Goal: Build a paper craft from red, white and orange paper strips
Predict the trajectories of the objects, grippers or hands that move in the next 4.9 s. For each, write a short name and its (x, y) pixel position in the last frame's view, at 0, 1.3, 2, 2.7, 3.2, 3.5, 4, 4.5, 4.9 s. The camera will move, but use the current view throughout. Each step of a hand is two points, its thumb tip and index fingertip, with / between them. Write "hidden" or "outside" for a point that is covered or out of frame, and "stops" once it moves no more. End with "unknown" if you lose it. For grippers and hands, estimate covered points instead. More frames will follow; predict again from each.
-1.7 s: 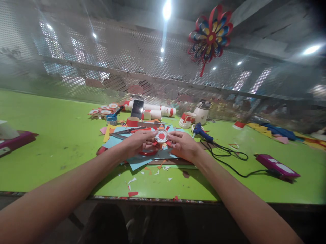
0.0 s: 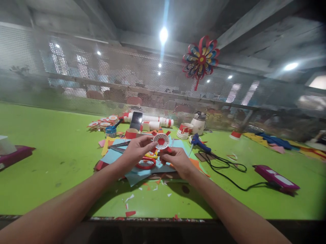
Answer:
round red and white paper ornament: (161, 142) (161, 142) (162, 143) (161, 142) (161, 141) (160, 140) (160, 140) (163, 146) (165, 151)
left hand: (159, 144)/(160, 142) (159, 144)/(159, 142) (159, 145)/(159, 142) (158, 143)/(161, 140) (159, 144)/(161, 141) (158, 141)/(160, 140) (157, 142)/(159, 141) (161, 148)/(162, 147) (162, 152)/(163, 152)
right hand: (160, 155)/(160, 157) (160, 156)/(161, 160) (161, 157)/(161, 159) (161, 152)/(162, 157) (160, 152)/(161, 158) (159, 153)/(160, 158) (159, 154)/(161, 158) (170, 140)/(167, 143) (168, 142)/(164, 145)

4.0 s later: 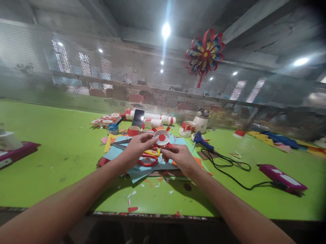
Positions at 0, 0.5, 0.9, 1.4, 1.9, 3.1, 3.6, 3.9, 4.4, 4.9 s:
round red and white paper ornament: (161, 138) (164, 143) (166, 148) (166, 150) (165, 146) (162, 148) (161, 149) (161, 148) (167, 143) (167, 141)
left hand: (159, 139)/(161, 138) (162, 145)/(164, 145) (164, 150)/(165, 149) (164, 151)/(165, 150) (162, 148)/(163, 148) (160, 139)/(163, 145) (158, 141)/(157, 144) (158, 139)/(160, 142) (163, 149)/(163, 150) (162, 146)/(162, 149)
right hand: (161, 151)/(162, 156) (172, 137)/(169, 141) (170, 139)/(166, 143) (171, 142)/(167, 142) (174, 135)/(171, 145) (166, 144)/(163, 146) (165, 146)/(163, 148) (165, 144)/(164, 147) (171, 139)/(169, 142) (171, 139)/(167, 141)

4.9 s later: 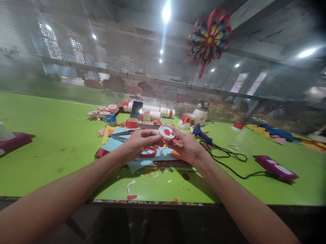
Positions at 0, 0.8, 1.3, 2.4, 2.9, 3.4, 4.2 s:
round red and white paper ornament: (167, 132) (159, 137) (159, 136) (157, 136) (157, 136) (159, 141) (158, 141)
left hand: (161, 137)/(162, 140) (160, 134)/(159, 139) (160, 135)/(161, 140) (159, 132)/(162, 137) (159, 133)/(154, 140) (160, 132)/(160, 139) (157, 131)/(157, 136)
right hand: (170, 130)/(167, 132) (161, 145)/(162, 146) (161, 144)/(163, 147) (161, 141)/(160, 130) (169, 132)/(169, 128) (163, 138)/(163, 140) (163, 138)/(162, 139)

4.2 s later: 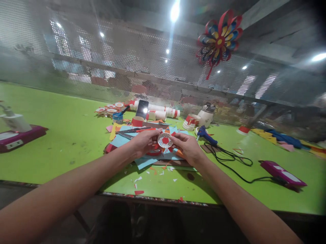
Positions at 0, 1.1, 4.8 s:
left hand: (164, 130)/(164, 135) (167, 138)/(167, 138) unknown
right hand: (170, 138)/(169, 139) (179, 129)/(178, 133) unknown

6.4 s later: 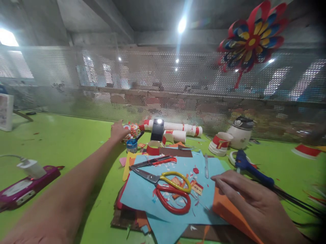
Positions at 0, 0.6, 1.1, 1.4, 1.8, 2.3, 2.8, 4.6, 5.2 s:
round red and white paper ornament: (126, 127) (118, 118) hidden hidden hidden hidden (123, 128) stops
left hand: (128, 129)/(122, 121) (123, 120)/(116, 116) unknown
right hand: (219, 185)/(213, 183) (219, 188)/(213, 186) (215, 190)/(209, 189) (216, 192)/(209, 189) (217, 191)/(210, 189) (216, 179)/(212, 185) (235, 160)/(228, 171) (183, 134)/(185, 131) (184, 134)/(185, 132)

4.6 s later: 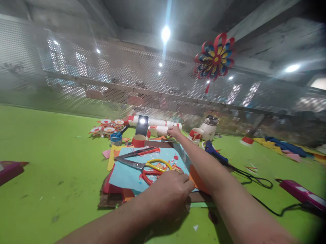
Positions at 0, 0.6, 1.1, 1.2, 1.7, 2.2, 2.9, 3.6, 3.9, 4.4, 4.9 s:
red and white paper cup: (160, 131) (162, 130) (175, 126) (178, 125) (177, 140) (158, 133) (150, 130) (134, 116) (141, 127) (147, 130) (143, 131)
scissors with red and yellow handles: (146, 167) (146, 167) (146, 167) (146, 167) (146, 167) (146, 167) (151, 170) (179, 140) (194, 140) (204, 142) (190, 161)
left hand: (189, 199)/(186, 197) (189, 198)/(188, 198) (184, 191)/(185, 192) (184, 188)/(186, 189) (172, 148)/(162, 135) (161, 135)/(153, 130) (144, 124)/(148, 129) (125, 111)/(129, 116) (138, 121)/(137, 116) (145, 128)/(142, 127) (141, 126)/(140, 122)

